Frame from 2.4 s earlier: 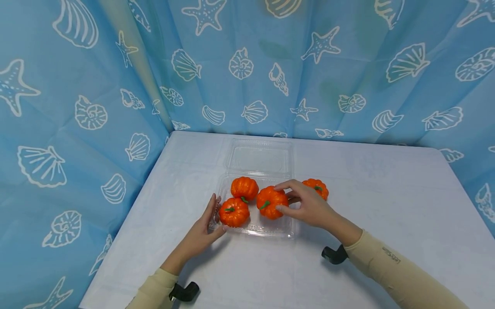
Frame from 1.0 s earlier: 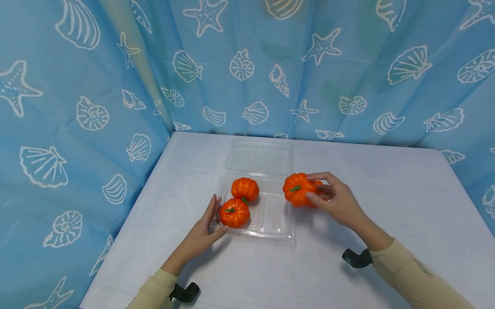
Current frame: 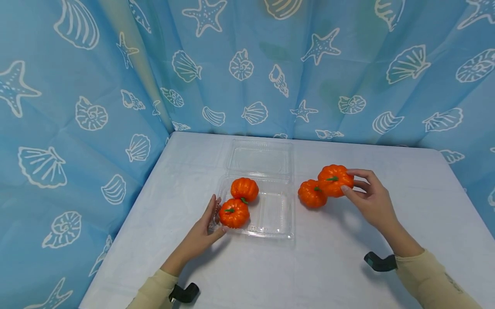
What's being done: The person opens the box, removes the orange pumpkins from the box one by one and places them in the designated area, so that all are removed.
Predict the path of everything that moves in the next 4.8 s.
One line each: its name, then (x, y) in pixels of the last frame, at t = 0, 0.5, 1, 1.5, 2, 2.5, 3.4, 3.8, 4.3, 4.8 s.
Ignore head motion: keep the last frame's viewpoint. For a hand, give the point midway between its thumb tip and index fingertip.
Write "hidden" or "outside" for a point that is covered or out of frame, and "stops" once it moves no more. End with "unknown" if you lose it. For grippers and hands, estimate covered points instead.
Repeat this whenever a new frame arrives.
small orange pumpkin: (335, 180) (346, 187) (343, 190) (340, 194) stops
right hand: (345, 178) (355, 184) (352, 188) (350, 190) (351, 191) (352, 189) (337, 176) (321, 172) (298, 170) (278, 167)

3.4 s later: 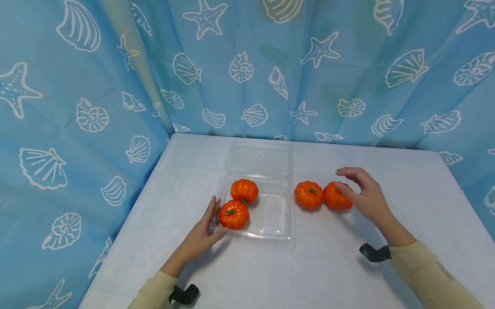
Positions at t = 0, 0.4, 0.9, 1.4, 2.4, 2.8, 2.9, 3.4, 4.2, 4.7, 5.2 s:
small orange pumpkin: (244, 191) (244, 191) (244, 191) (244, 191) (244, 191) (245, 191) (245, 191) (255, 196) (263, 203) (264, 203) (267, 199)
right hand: (336, 178) (321, 173) (298, 172) (278, 169) (247, 184) (246, 191) (247, 191) (258, 196) (265, 200) (266, 200) (273, 196)

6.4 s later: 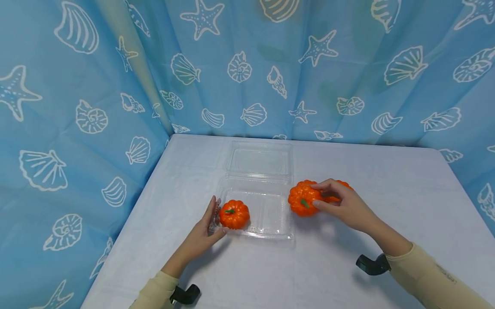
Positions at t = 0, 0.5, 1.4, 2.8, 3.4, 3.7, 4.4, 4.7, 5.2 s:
small orange pumpkin: (304, 198) (313, 217) stops
right hand: (313, 195) (321, 209) (323, 209) (304, 188) (276, 175) (267, 172) (244, 193) (239, 201) (240, 211)

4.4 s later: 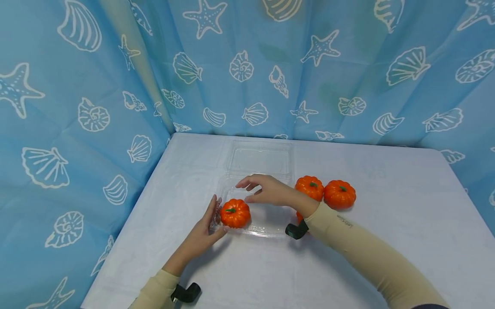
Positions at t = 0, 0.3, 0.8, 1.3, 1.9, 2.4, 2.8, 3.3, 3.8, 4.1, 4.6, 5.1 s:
small orange pumpkin: (235, 213) (235, 213) (234, 213) (243, 210) (258, 206) (258, 205) (259, 203) (271, 196) (289, 194) (305, 193) (334, 201) hidden
right hand: (245, 192) (240, 200) (241, 210) (249, 207) (262, 202) (260, 202) (262, 199) (275, 194) (295, 191) (311, 191) (338, 197) unknown

